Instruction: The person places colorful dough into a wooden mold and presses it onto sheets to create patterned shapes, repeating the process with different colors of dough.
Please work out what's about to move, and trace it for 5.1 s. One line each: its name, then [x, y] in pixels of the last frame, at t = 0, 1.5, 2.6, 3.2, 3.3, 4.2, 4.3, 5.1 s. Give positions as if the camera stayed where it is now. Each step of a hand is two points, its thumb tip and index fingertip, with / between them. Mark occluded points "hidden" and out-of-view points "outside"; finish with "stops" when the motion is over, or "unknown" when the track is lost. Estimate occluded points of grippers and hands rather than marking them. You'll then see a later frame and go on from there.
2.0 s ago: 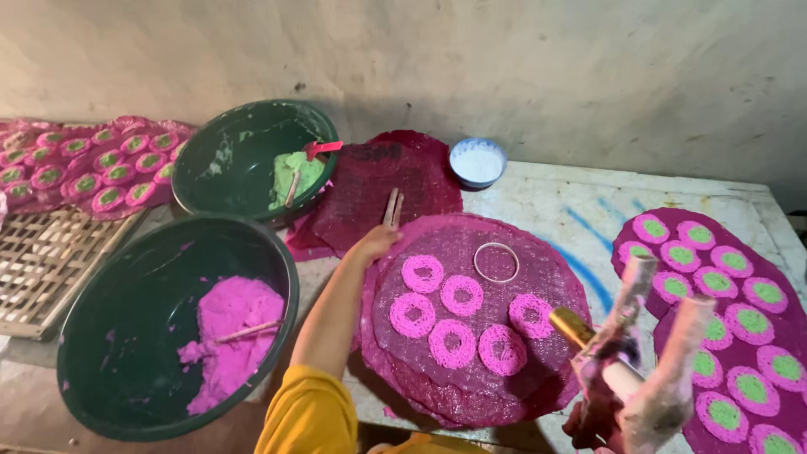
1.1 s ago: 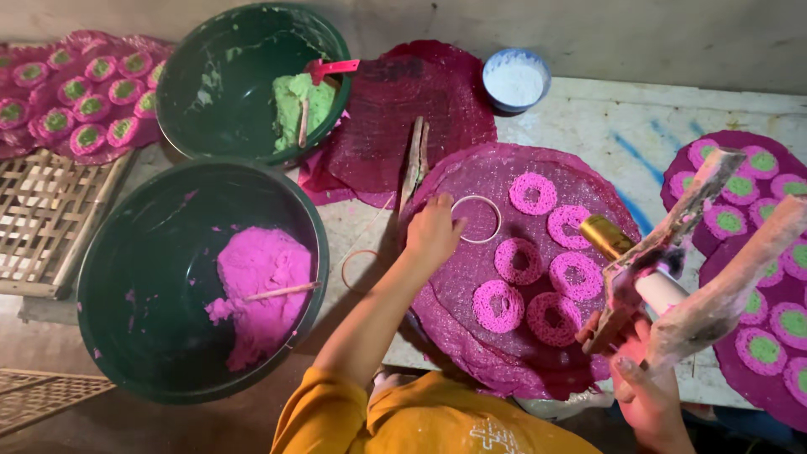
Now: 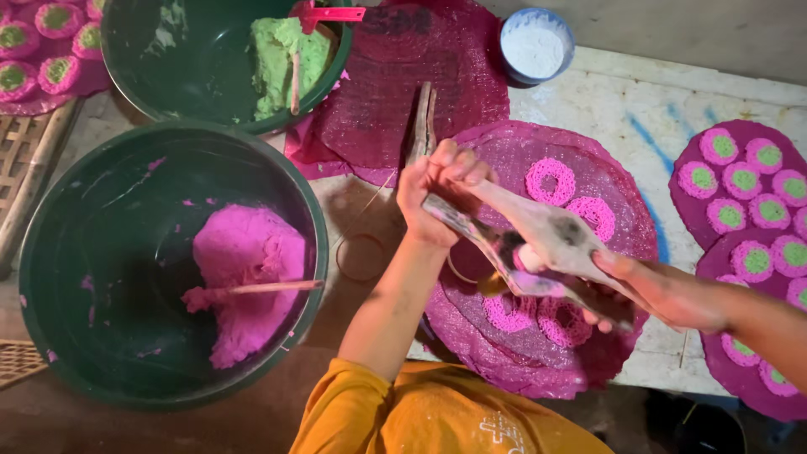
wooden dough press with brass nozzle, pink-stained: [536, 250] [613, 227] [560, 225] [525, 183] [533, 177] [663, 156] [688, 156] [676, 265]
thin pale ring mold: [472, 260] [474, 252] hidden [498, 205] [498, 205] [510, 209] [511, 208] [510, 170]
left hand: [419, 159]/[437, 167] [480, 251]/[474, 196] [459, 129]/[521, 133] [431, 124]/[445, 140] [442, 120]/[455, 137] [525, 210]/[505, 158] [519, 230]/[504, 164] [557, 236]/[567, 152]
right hand: [603, 253]/[580, 300] [683, 264]/[641, 291] [613, 245]/[586, 253] [566, 192]/[593, 236] [572, 184]/[592, 221] [722, 188]/[683, 232] [752, 210]/[687, 235] [713, 340]/[653, 329]

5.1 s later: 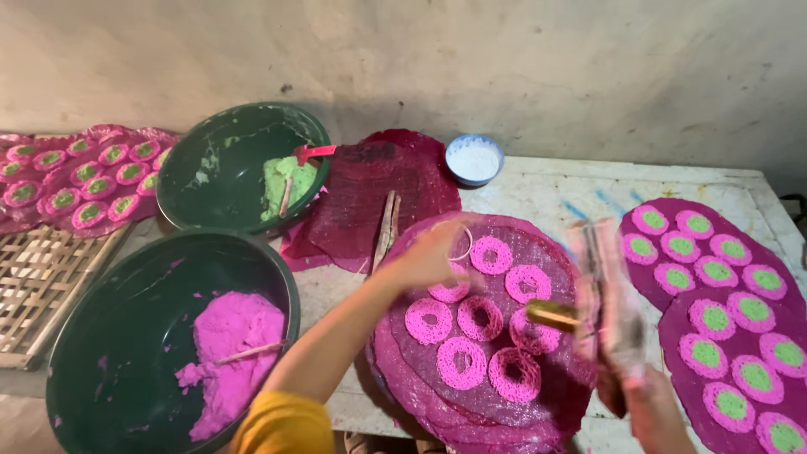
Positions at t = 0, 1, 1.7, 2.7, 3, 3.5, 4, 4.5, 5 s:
wooden dough press with brass nozzle, pink-stained: [601, 309] outside [41, 379] [90, 350] [104, 334] [95, 335] [120, 331] [138, 351] [69, 336]
long wooden spatula, pink-stained: [247, 354] [247, 354] hidden [116, 337] [179, 345] [212, 367] [215, 341] [205, 339] [182, 359]
left hand: [481, 285]/[478, 220] outside/[264, 439] [78, 383]/[51, 370] [114, 359]/[87, 339] [135, 351]/[124, 337] [118, 339]/[93, 326] [130, 344]/[88, 312] [158, 366]/[148, 337] [105, 348]/[52, 327]
right hand: [640, 373]/[603, 374] [342, 453]/[361, 428] [226, 352]/[219, 331] [203, 353]/[136, 326] [254, 361]/[196, 345] [241, 380]/[229, 358] [242, 348]/[231, 327] [218, 348]/[203, 341] [192, 365]/[183, 342]

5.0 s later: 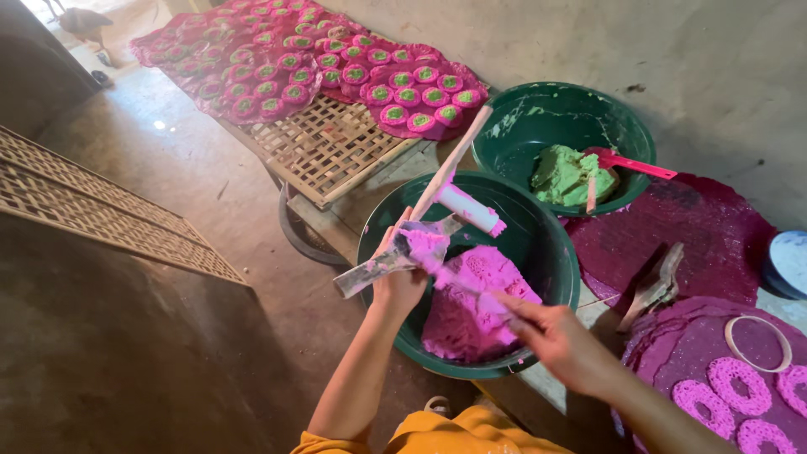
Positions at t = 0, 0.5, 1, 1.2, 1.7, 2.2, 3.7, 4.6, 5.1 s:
wooden dough press with brass nozzle, pink-stained: [422, 227] [408, 208] [634, 348] [690, 403] outside outside [763, 336] [735, 319] outside
thin pale ring mold: [758, 343] [758, 343] [758, 343] [758, 343] [758, 343] [758, 343] [758, 343] [758, 343] [657, 360]
round magenta mesh sheet with dough rings: [729, 385] [729, 385] [729, 385] [729, 385] [729, 385] [707, 432] [749, 453] stops
left hand: [436, 251]/[419, 214] [409, 227]/[405, 205] [569, 394]/[595, 368] [617, 418]/[623, 387] outside [680, 316]/[672, 296] [658, 250]/[671, 252] [649, 231]/[660, 245] [693, 328]/[698, 298]
right hand: [504, 312]/[493, 285] [504, 325]/[490, 297] [753, 336]/[667, 257] outside/[777, 389] outside outside [806, 391]/[760, 437] [758, 377]/[737, 421] outside

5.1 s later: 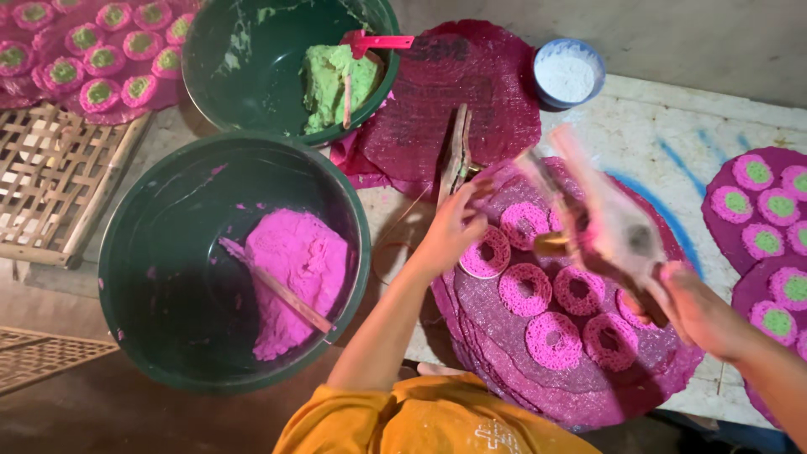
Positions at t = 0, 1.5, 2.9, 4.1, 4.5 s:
wooden dough press with brass nozzle, pink-stained: [605, 233] [485, 119] stops
wooden dough press with brass nozzle, green-stained: [456, 158] [445, 187] outside [206, 262] [196, 248]
thin pale ring mold: [484, 251] [385, 338] stops
wooden spatula, green-stained: [347, 101] [347, 101] [347, 101] [381, 125] [394, 117]
left hand: [487, 221]/[487, 183] [403, 361]/[378, 312] [384, 432]/[392, 419] [255, 280]/[257, 263] [249, 279]/[255, 271]
right hand: [657, 262]/[625, 293] [452, 164]/[469, 139] outside [355, 122]/[375, 112] [396, 127]/[388, 126]

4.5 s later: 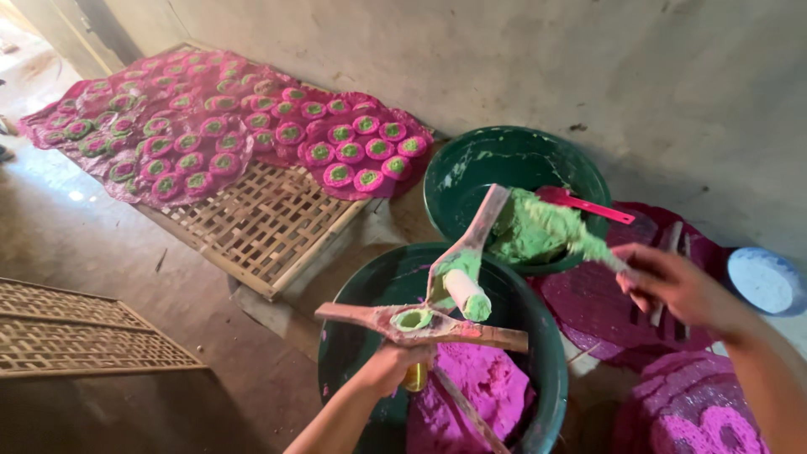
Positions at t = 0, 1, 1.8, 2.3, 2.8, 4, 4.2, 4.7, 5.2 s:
wooden dough press with brass nozzle, green-stained: [429, 315] [488, 285] [477, 284] [470, 320] [473, 331] [389, 235] [446, 257] [632, 436] outside
wooden spatula, green-stained: [608, 259] [550, 319] [554, 339] [530, 358] [539, 355] [516, 251] [540, 227] stops
left hand: [431, 353]/[434, 346] [501, 330]/[497, 307] [479, 297]/[469, 252] [470, 356]/[474, 316] [500, 370]/[499, 312] [411, 254]/[402, 234] [459, 298]/[461, 269] outside/[615, 427] outside
right hand: [623, 272]/[607, 266] [576, 353]/[573, 316] [588, 369]/[566, 344] [590, 397]/[557, 356] [526, 374]/[525, 363] [566, 293]/[554, 264] [559, 239]/[575, 200] outside outside

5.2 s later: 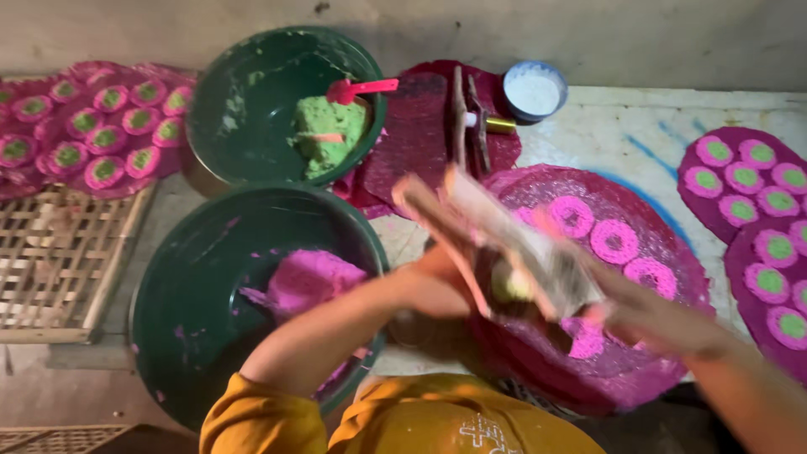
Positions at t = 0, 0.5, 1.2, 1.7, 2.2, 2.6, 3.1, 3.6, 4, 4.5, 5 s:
wooden dough press with brass nozzle, green-stained: [511, 259] [557, 221] [532, 218] [574, 245] [602, 265] [628, 300] [650, 279] [633, 249] [599, 202] [569, 186] [609, 179]
left hand: [499, 310]/[524, 268] [456, 142]/[489, 137] [454, 147]/[478, 153] [497, 172]/[515, 178] [528, 183]/[547, 190] [552, 214]/[569, 224] [589, 179]/[604, 194] [569, 162]/[584, 177] [532, 112]/[548, 125] [492, 114]/[508, 125] [543, 98]/[557, 114]
right hand: [598, 314]/[545, 248] [619, 235]/[587, 276] [590, 247]/[573, 268] [627, 263]/[626, 309] [666, 295]/[637, 325] [687, 333]/[674, 377] [706, 312]/[676, 352] [691, 274]/[688, 324] [649, 230]/[636, 274] [613, 202]/[615, 243] [663, 193]/[655, 242]

